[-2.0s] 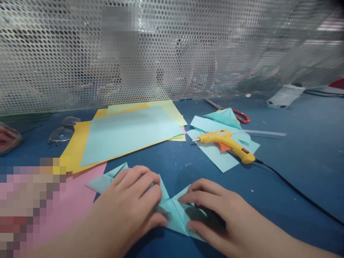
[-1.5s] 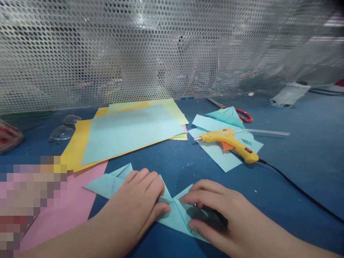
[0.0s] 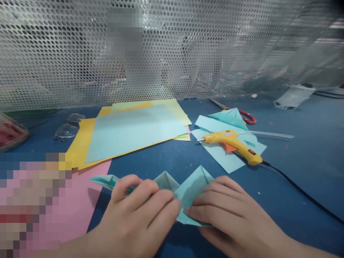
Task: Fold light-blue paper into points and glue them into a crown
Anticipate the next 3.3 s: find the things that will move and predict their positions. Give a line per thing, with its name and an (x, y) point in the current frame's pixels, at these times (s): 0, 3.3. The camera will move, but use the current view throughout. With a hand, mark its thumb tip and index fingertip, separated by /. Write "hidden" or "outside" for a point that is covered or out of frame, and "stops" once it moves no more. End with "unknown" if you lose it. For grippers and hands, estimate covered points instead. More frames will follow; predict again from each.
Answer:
yellow hot glue gun: (231, 141) (213, 181)
right hand: (196, 210)/(187, 217) (213, 186)/(215, 182)

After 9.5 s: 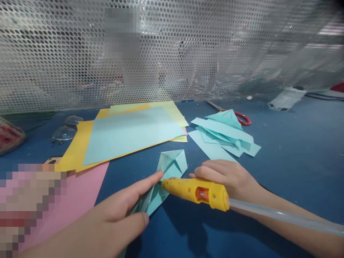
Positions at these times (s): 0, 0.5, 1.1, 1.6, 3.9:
light-blue paper crown chain: hidden hidden (157, 189) (153, 191) (156, 217)
yellow hot glue gun: (199, 191) (201, 223) (209, 170) (220, 145) (275, 133)
right hand: (196, 179)/(199, 183) (194, 186)/(199, 193) (205, 182)/(212, 183) (205, 159)/(223, 169) (182, 210)/(193, 204)

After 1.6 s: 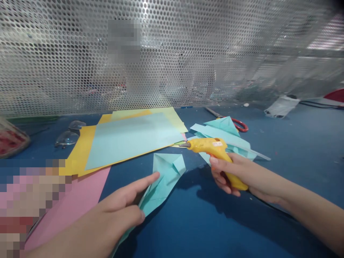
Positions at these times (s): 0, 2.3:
light-blue paper crown chain: (154, 195) (156, 222)
yellow hot glue gun: (216, 152) (266, 142)
left hand: (131, 208)/(154, 180) (139, 223)/(150, 179)
right hand: (203, 165)/(220, 174) (182, 214)/(192, 209)

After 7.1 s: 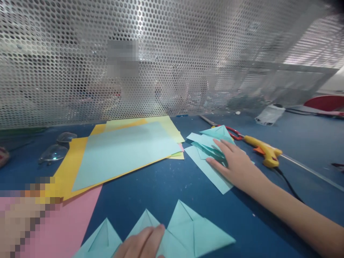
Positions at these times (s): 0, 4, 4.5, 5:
folded light-blue paper point: (213, 149) (199, 207) (181, 209) (172, 226)
right hand: (209, 156)/(214, 140) (207, 190)/(206, 217) (189, 211)/(175, 197) (182, 234)/(158, 233)

